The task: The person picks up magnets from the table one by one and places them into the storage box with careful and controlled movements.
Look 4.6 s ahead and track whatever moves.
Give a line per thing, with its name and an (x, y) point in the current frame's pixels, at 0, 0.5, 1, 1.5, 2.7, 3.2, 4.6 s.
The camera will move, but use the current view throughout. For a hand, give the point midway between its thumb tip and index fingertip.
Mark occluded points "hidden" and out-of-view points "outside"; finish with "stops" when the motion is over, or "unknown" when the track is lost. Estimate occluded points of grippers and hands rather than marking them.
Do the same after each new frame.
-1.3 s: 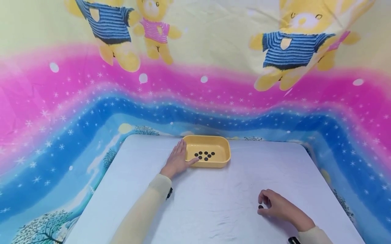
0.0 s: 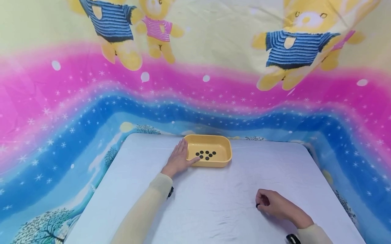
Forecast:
small black round magnet: (258, 205) (249, 187) (238, 174) (228, 162) (216, 155) (214, 156) (214, 158)
right hand: (261, 207) (252, 188) (241, 175) (230, 163) (219, 156) (216, 157) (216, 158)

